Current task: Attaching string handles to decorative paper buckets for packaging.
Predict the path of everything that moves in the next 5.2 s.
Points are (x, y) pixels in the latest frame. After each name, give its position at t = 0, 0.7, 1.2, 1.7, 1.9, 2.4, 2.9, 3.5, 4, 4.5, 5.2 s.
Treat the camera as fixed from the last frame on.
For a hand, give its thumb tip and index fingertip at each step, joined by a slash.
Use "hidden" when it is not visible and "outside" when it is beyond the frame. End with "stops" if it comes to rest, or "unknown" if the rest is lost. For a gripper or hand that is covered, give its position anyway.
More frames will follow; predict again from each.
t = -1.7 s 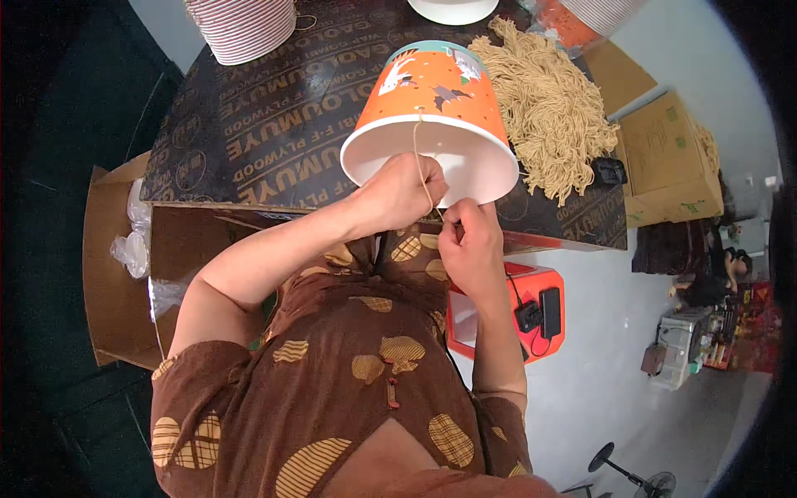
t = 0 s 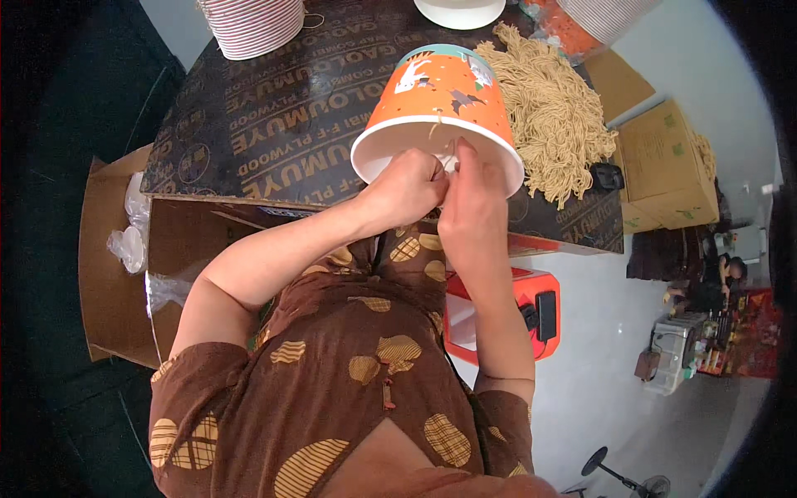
orange printed paper bucket: (440, 118) (438, 122) (443, 128) (448, 129) (449, 128) (449, 127) (452, 128) (451, 132) stops
beige string handle: (445, 154) (444, 155) (445, 160) (442, 167) (442, 165) (441, 167) (442, 172) (436, 156) (443, 168) (443, 173) (442, 182)
left hand: (444, 181)/(434, 190) (447, 186)/(433, 198) (442, 186)/(430, 198) (433, 207)/(432, 207) (435, 208)/(432, 206) (432, 206)/(430, 205) (432, 200)/(431, 203) (433, 210)/(437, 201) (435, 208)/(437, 200) (435, 198)/(431, 200) (432, 197)/(433, 201)
right hand: (453, 176)/(460, 152) (442, 219)/(452, 216) (439, 226)/(444, 222) (445, 211)/(451, 206) (447, 209)/(451, 208) (451, 204)/(448, 189) (452, 207)/(454, 186) (406, 227)/(416, 181) (422, 209)/(444, 181) (452, 223)/(458, 213) (459, 237)/(462, 221)

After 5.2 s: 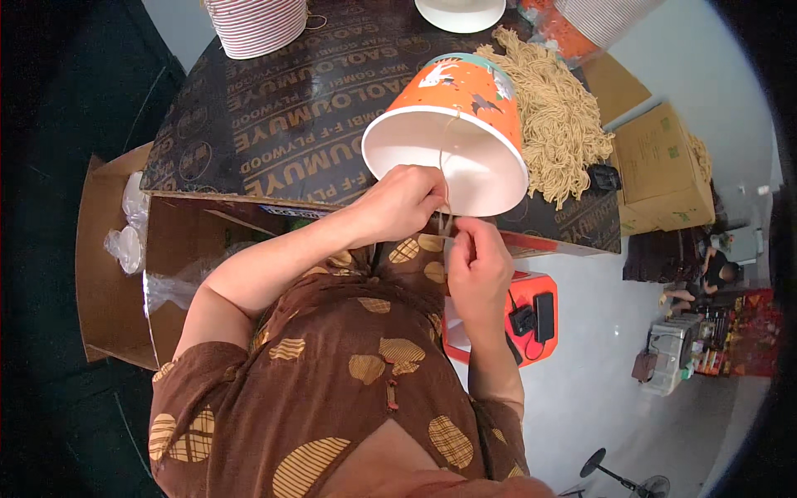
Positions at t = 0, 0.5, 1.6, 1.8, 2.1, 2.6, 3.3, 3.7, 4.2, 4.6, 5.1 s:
beige string handle: (445, 181) (440, 173) (446, 174) (443, 174) (455, 175) (486, 173) (485, 182) (472, 183) (463, 181) stops
left hand: (434, 196)/(435, 200) (435, 206)/(433, 203) (440, 196)/(436, 197) (441, 198)/(439, 201) (448, 211)/(440, 210) (447, 208)/(443, 206) (445, 202)/(443, 206) (445, 197)/(442, 203) (445, 195)/(440, 201) (443, 185)/(441, 192) (433, 197)/(435, 192)
right hand: (462, 236)/(465, 220) (381, 260)/(384, 216) (442, 223)/(453, 210) (444, 227)/(451, 217) (395, 265)/(397, 216) (452, 213)/(489, 175) (454, 216)/(463, 204) (451, 216)/(457, 207) (448, 212)/(456, 204) stops

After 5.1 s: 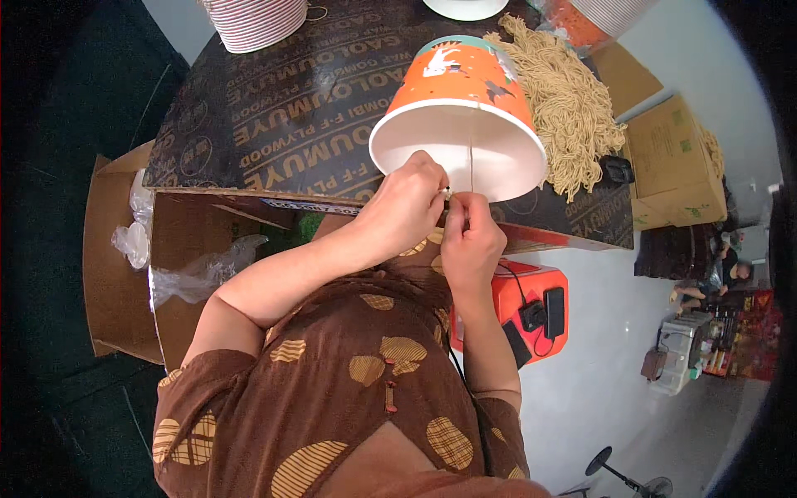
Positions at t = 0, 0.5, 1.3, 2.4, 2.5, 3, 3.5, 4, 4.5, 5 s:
orange printed paper bucket: (460, 117) (460, 117) (460, 117) (457, 117) (455, 115) (444, 115) (451, 122) (453, 118) (451, 116) (456, 109)
beige string handle: (472, 171) (477, 170) (463, 170) (464, 171) (458, 169) (433, 153) (433, 156) (442, 157) (441, 160) (447, 172)
left hand: (437, 190)/(439, 185) (438, 195)/(436, 193) (438, 193)/(436, 192) (432, 199)/(430, 199) (431, 197)/(430, 198) (429, 185)/(427, 185) (425, 182)/(423, 178) (425, 188)/(431, 176) (413, 191)/(423, 182) (432, 229)/(423, 215)
right hand: (455, 200)/(458, 198) (453, 197)/(460, 193) (448, 203)/(453, 196) (446, 200)/(447, 200) (446, 200)/(449, 201) (449, 222)/(454, 218) (446, 227)/(445, 223) (456, 220)/(457, 216) (457, 220)/(458, 218) (482, 190)/(493, 198)

